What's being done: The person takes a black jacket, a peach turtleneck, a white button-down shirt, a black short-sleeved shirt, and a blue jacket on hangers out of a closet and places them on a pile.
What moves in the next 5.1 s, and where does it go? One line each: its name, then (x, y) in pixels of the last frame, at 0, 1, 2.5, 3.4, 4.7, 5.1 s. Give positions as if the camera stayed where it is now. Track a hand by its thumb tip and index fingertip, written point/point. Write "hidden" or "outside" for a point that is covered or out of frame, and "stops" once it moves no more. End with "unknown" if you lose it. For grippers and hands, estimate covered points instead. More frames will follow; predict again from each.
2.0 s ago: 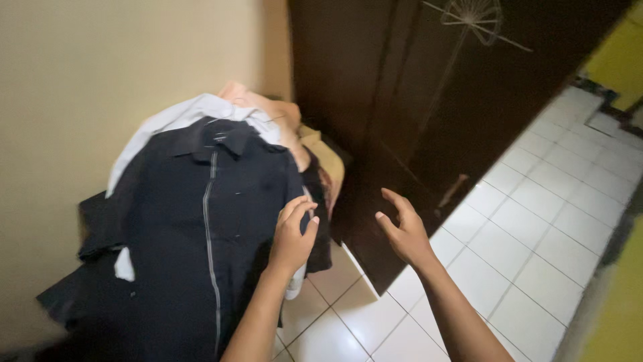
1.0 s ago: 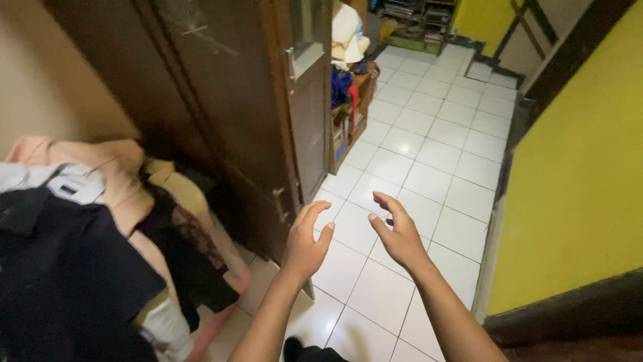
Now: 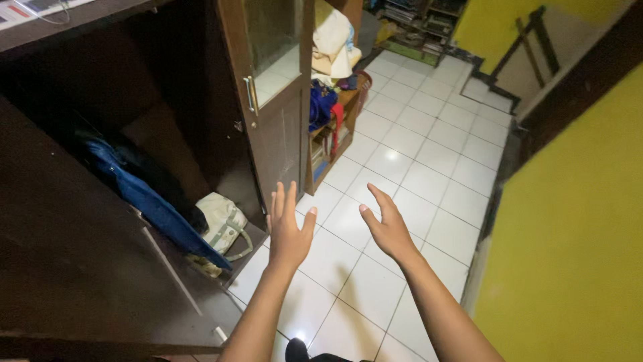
black garment on wire hanger: (163, 183) (163, 183) (163, 183) (201, 171) (234, 192) (262, 192)
left hand: (314, 211)/(292, 183) (294, 180)/(264, 168) (204, 126)/(186, 124) (174, 101)/(181, 116) (207, 126)/(204, 143) (256, 143)/(252, 160)
right hand: (362, 208)/(369, 185) (357, 148)/(351, 130) (223, 94)/(214, 83) (206, 75)/(200, 74) (198, 104)/(190, 94) (233, 126)/(227, 122)

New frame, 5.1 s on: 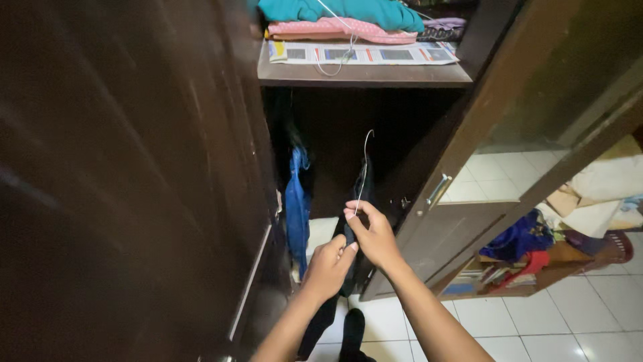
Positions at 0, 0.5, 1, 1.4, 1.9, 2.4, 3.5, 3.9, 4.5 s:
black garment on wire hanger: (347, 263) (385, 338) outside outside outside outside outside outside outside
left hand: (356, 246)/(341, 256) (375, 299)/(367, 299) (358, 356)/(344, 329) outside outside outside outside outside outside
right hand: (348, 214)/(348, 205) (380, 263)/(371, 258) (438, 346)/(424, 339) outside outside outside outside outside outside

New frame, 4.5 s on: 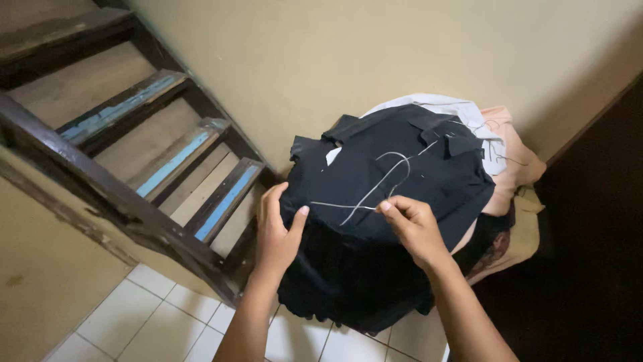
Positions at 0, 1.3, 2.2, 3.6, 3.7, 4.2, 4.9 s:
black garment on wire hanger: (352, 277) (370, 175) (380, 199) (371, 209) stops
left hand: (304, 209)/(285, 184) (358, 166)/(346, 140) (366, 175)/(356, 155) (361, 181)/(357, 159) (358, 183)/(355, 161) (364, 211)/(363, 189) (462, 285)/(473, 264)
right hand: (384, 205)/(377, 215) (483, 107)/(474, 112) (423, 149)/(427, 129) (391, 207)/(397, 191) (390, 213)/(398, 197) (421, 250)/(439, 237) (536, 346)/(568, 338)

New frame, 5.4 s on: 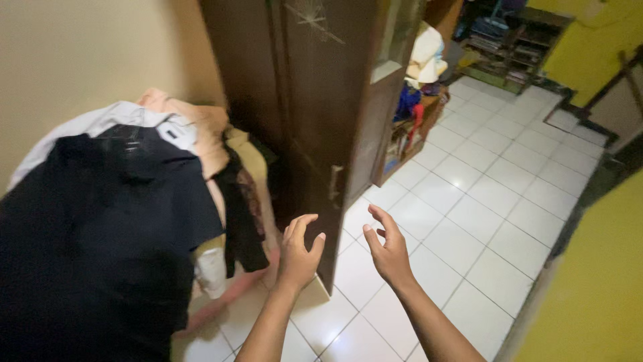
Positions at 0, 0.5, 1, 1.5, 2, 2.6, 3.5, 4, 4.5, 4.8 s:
blue jacket on wire hanger: hidden hidden (269, 164) (269, 164) (269, 164) (269, 164) (286, 162) (295, 178) (301, 177) (297, 172)
left hand: (322, 236)/(316, 217) (386, 224)/(378, 199) (392, 171)/(378, 147) (403, 153)/(386, 136) (419, 141)/(399, 129) (373, 129)/(353, 120) (308, 94)/(291, 88) (298, 87)/(293, 97) (304, 79)/(301, 86) (309, 69)/(306, 77)
right hand: (367, 226)/(371, 206) (430, 221)/(432, 203) (435, 178)/(436, 162) (445, 156)/(439, 144) (447, 132)/(437, 122) (399, 122)/(390, 115) (331, 96)/(323, 94) (325, 99)/(319, 101) (322, 96)/(315, 98) (321, 89)/(315, 91)

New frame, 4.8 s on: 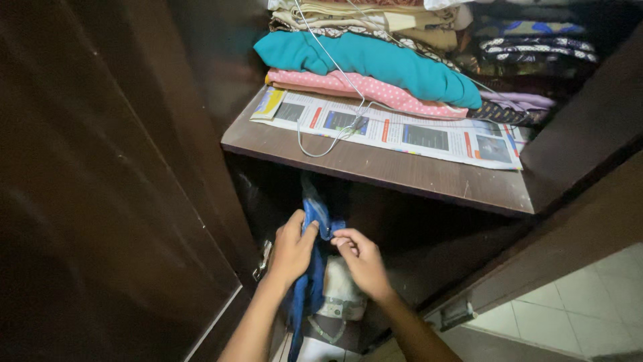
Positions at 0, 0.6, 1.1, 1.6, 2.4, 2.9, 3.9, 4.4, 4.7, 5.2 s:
blue jacket on wire hanger: (311, 263) (321, 260) outside outside outside outside outside outside outside outside
left hand: (315, 221)/(305, 228) (299, 277)/(289, 279) outside outside outside outside outside outside outside outside
right hand: (340, 242)/(335, 236) (348, 250)/(348, 237) outside/(337, 357) outside outside outside outside outside outside outside

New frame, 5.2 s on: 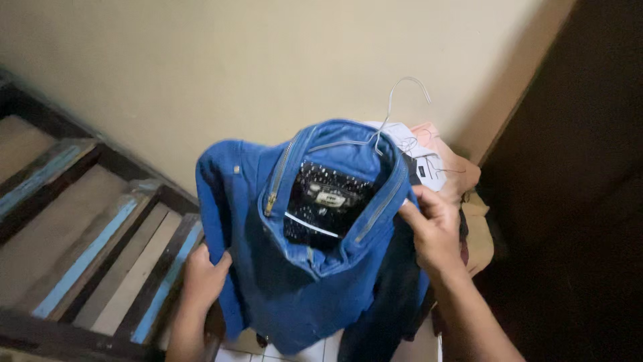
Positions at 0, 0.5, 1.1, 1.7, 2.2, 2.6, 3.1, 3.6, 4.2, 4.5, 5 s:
blue jacket on wire hanger: (306, 256) (321, 179) (339, 182) (337, 177) stops
left hand: (229, 250)/(227, 240) (238, 175)/(235, 172) (284, 154)/(279, 140) (309, 186)/(305, 167) (306, 187)/(302, 168) (305, 185)/(301, 168) (307, 187)/(301, 170) (368, 186)/(368, 170) (359, 175)/(360, 172) stops
right hand: (398, 202)/(394, 199) (431, 139)/(426, 139) (425, 156)/(423, 162) (357, 188)/(357, 168) (374, 184)/(388, 168) (373, 196)/(390, 172) (371, 182)/(386, 172) (381, 179)/(384, 175) stops

